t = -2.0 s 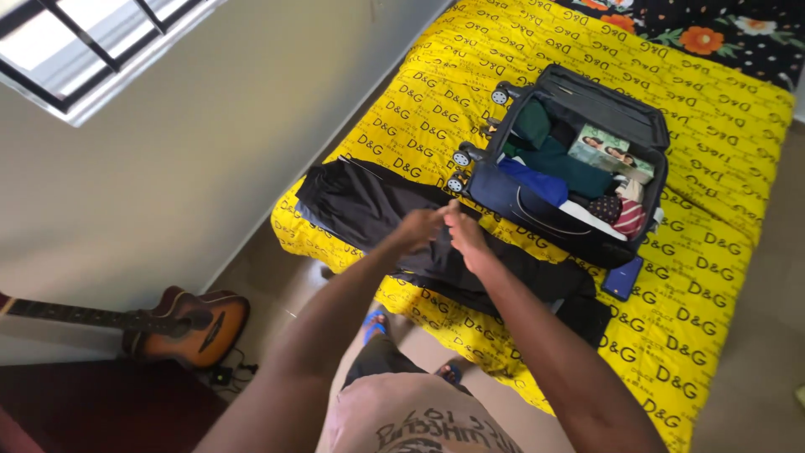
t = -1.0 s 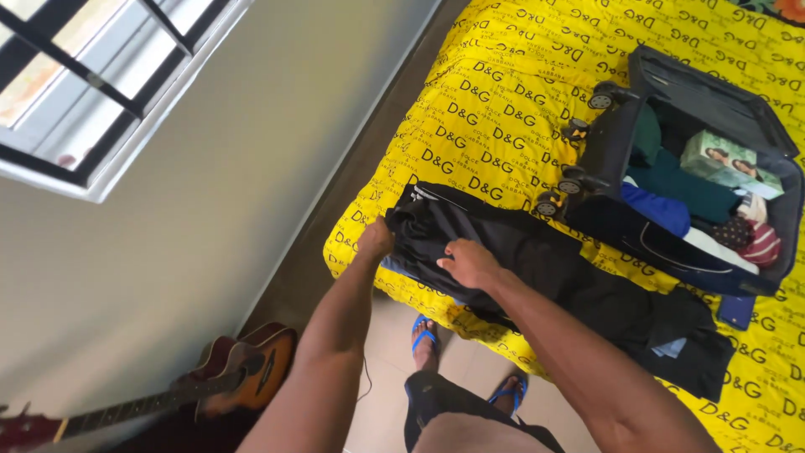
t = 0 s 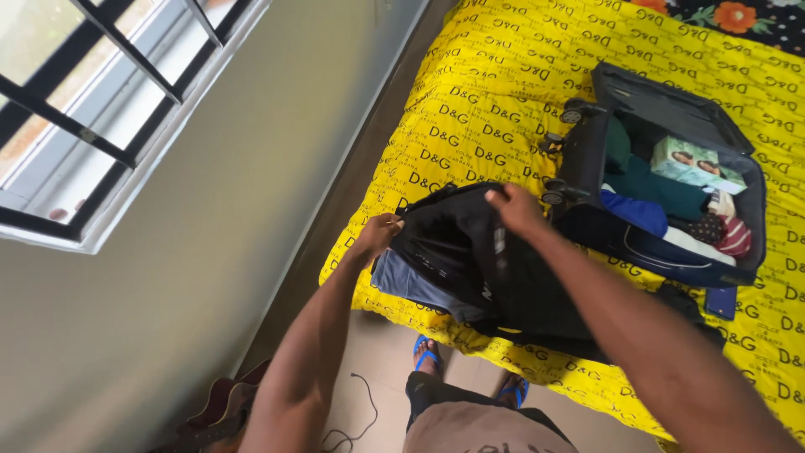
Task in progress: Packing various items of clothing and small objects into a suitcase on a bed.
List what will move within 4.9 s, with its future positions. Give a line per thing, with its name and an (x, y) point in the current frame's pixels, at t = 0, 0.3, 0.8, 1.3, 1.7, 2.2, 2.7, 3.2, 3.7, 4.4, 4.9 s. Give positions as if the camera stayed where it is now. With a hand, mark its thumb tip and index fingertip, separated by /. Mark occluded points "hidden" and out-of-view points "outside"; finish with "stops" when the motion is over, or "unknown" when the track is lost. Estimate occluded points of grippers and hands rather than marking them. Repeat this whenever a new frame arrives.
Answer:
black Nike pants: (509, 274) (528, 259) (610, 262) (690, 214) (772, 224) outside outside outside outside outside outside
left hand: (401, 222)/(402, 225) (425, 199)/(424, 196) (499, 193)/(486, 173) (571, 124)/(557, 115) (653, 85)/(643, 56) outside outside outside outside outside outside
right hand: (485, 196)/(500, 201) (533, 160)/(542, 145) (676, 136)/(660, 116) outside outside outside outside outside outside outside outside

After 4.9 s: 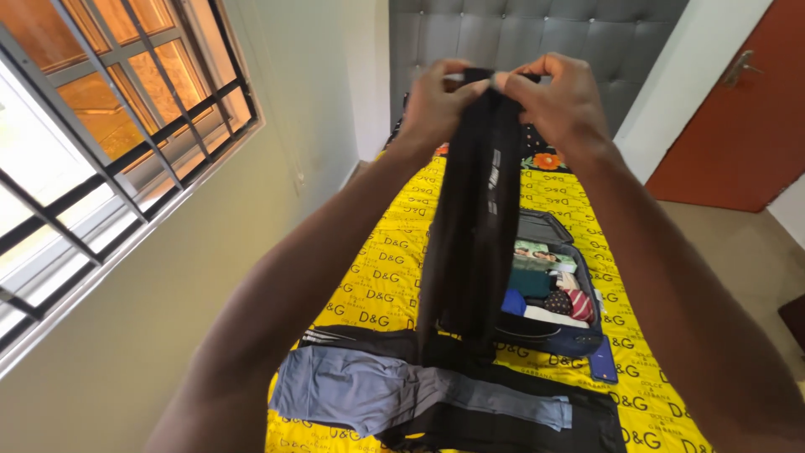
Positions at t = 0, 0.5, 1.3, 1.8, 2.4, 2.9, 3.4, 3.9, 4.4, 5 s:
black Nike pants: (475, 220) (462, 220) (453, 178) (425, 173) (421, 180) (390, 213) (422, 283) (430, 311) (453, 283) (442, 274)
left hand: (483, 86)/(468, 70) (488, 90)/(481, 58) (407, 0)/(413, 14) outside/(371, 14) (366, 13)/(367, 27) (246, 63)/(249, 58) (286, 282)/(335, 266) (333, 281)/(385, 274) (396, 242)/(410, 238) (390, 234)/(401, 234)
right hand: (502, 80)/(512, 85) (496, 86)/(503, 67) (477, 114)/(479, 91) (485, 182)/(484, 176) (455, 185)/(452, 150) (497, 190)/(483, 192) (433, 194)/(414, 200) (485, 210)/(470, 215) (534, 194)/(519, 201) (501, 193)/(490, 183)

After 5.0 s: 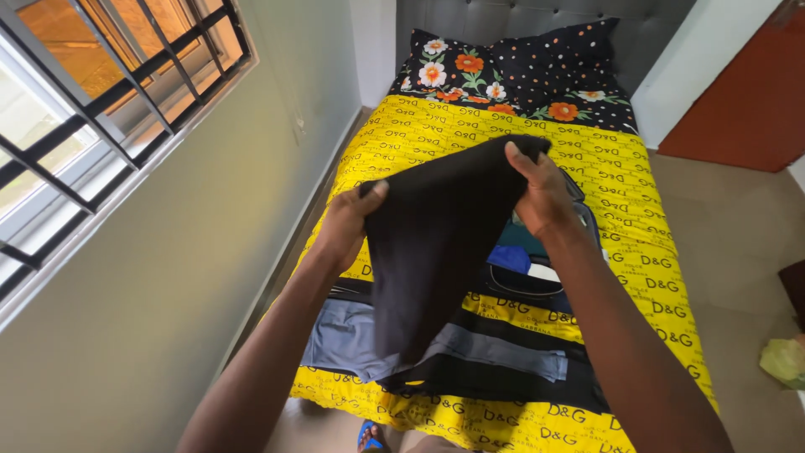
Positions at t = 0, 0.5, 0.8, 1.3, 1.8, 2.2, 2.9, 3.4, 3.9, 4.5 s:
black Nike pants: (438, 233) (422, 234) (437, 233) (422, 228) (432, 225) (475, 244) (509, 300) (556, 344) (441, 335) (392, 333)
left hand: (384, 186)/(396, 187) (372, 178)/(372, 178) (384, 187)/(365, 159) (370, 160)/(356, 134) (371, 176)/(368, 172) (464, 191)/(456, 180) (523, 262)/(507, 254) (545, 341)/(524, 342) (393, 337)/(387, 335) (341, 355)/(341, 331)
right hand: (510, 147)/(499, 135) (487, 168)/(475, 166) (488, 162)/(471, 164) (478, 159)/(467, 150) (474, 155)/(465, 150) (515, 159)/(504, 164) (576, 249)/(563, 243) (589, 266)/(563, 260) (418, 277)/(409, 280) (359, 288)/(350, 293)

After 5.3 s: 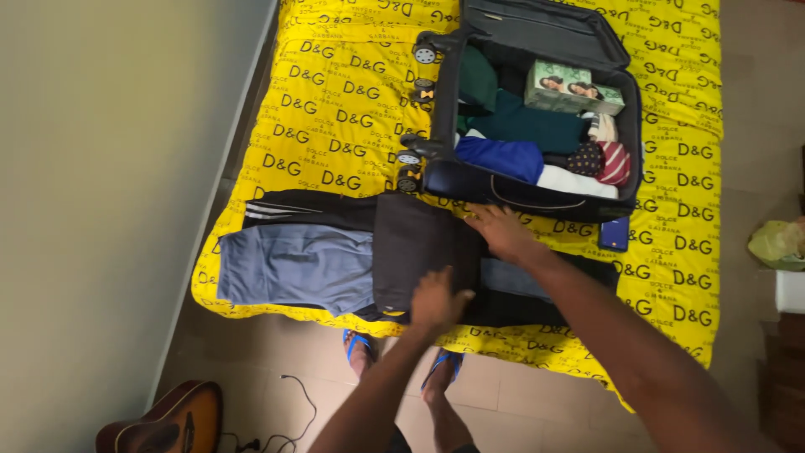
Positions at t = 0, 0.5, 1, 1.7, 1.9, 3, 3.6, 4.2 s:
black Nike pants: (425, 249) (418, 259) (427, 259) (429, 257) (431, 256) (435, 258) (642, 289) (678, 87)
left hand: (470, 296)/(445, 267) (385, 247)/(371, 245) (403, 256)/(388, 243) (381, 236)/(387, 234) (372, 243)/(379, 244) (415, 238)/(424, 221) (609, 245)/(616, 202) (661, 55)/(674, 21)
right hand: (491, 239)/(467, 220) (457, 260)/(476, 258) (462, 261)/(487, 264) (473, 259)/(470, 250) (478, 254)/(478, 242) (469, 273)/(464, 230) (660, 258)/(618, 229) (712, 93)/(713, 53)

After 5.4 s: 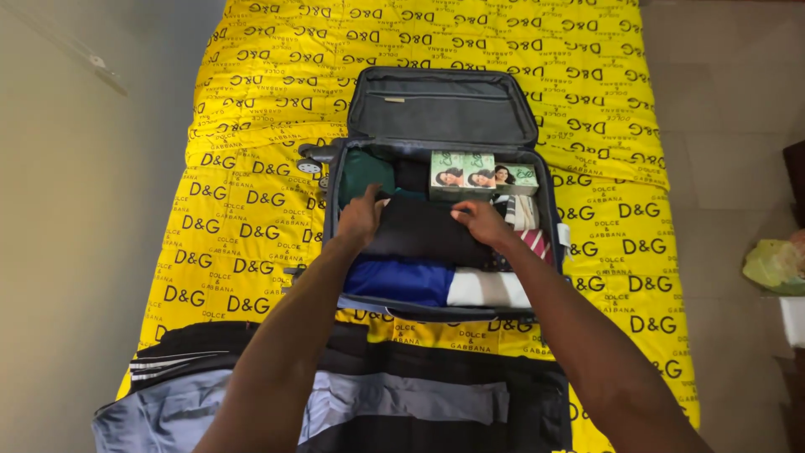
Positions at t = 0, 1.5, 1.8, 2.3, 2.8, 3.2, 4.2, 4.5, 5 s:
black Nike pants: (425, 232) (446, 266) (461, 264) (515, 243) (521, 248) (513, 241) (513, 248) (523, 263) (523, 263)
left hand: (383, 202)/(377, 186) (417, 202)/(410, 185) (406, 253)/(413, 272) (504, 216)/(501, 204) (503, 222)/(503, 223) (518, 280)/(500, 237) (509, 308)/(482, 259) (489, 338)/(472, 302) (420, 405)/(424, 359)
right hand: (452, 213)/(453, 206) (495, 281)/(488, 272) (505, 283)/(499, 269) (542, 291)/(536, 271) (515, 224)/(518, 205) (500, 218)/(520, 196) (502, 256)/(522, 222) (504, 305)/(528, 276) (502, 408)/(521, 379)

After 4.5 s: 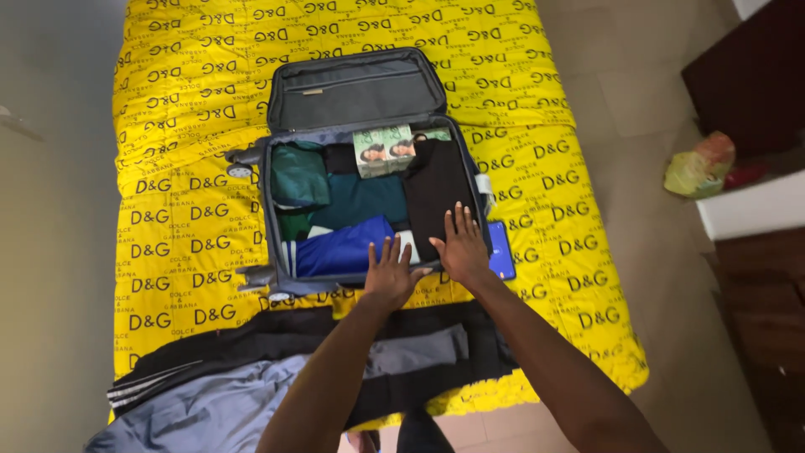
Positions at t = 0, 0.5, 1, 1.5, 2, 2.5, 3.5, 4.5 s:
blue-grey pants: (277, 384) (277, 384) (284, 374) (293, 372) (304, 367) (302, 369) (304, 374) (230, 403)
left hand: (425, 269)/(408, 244) (379, 341)/(374, 301) (304, 426)/(292, 391) (290, 438)/(276, 401) (264, 427)/(245, 398) (355, 398)/(346, 360) (371, 396)/(364, 366) (238, 406)/(243, 406)
right hand: (433, 239)/(450, 210) (446, 325)/(457, 297) (443, 345)/(460, 342) (473, 332)/(490, 331) (478, 330)/(494, 329) (479, 326)/(489, 323) (471, 347)/(483, 342) outside/(221, 439)

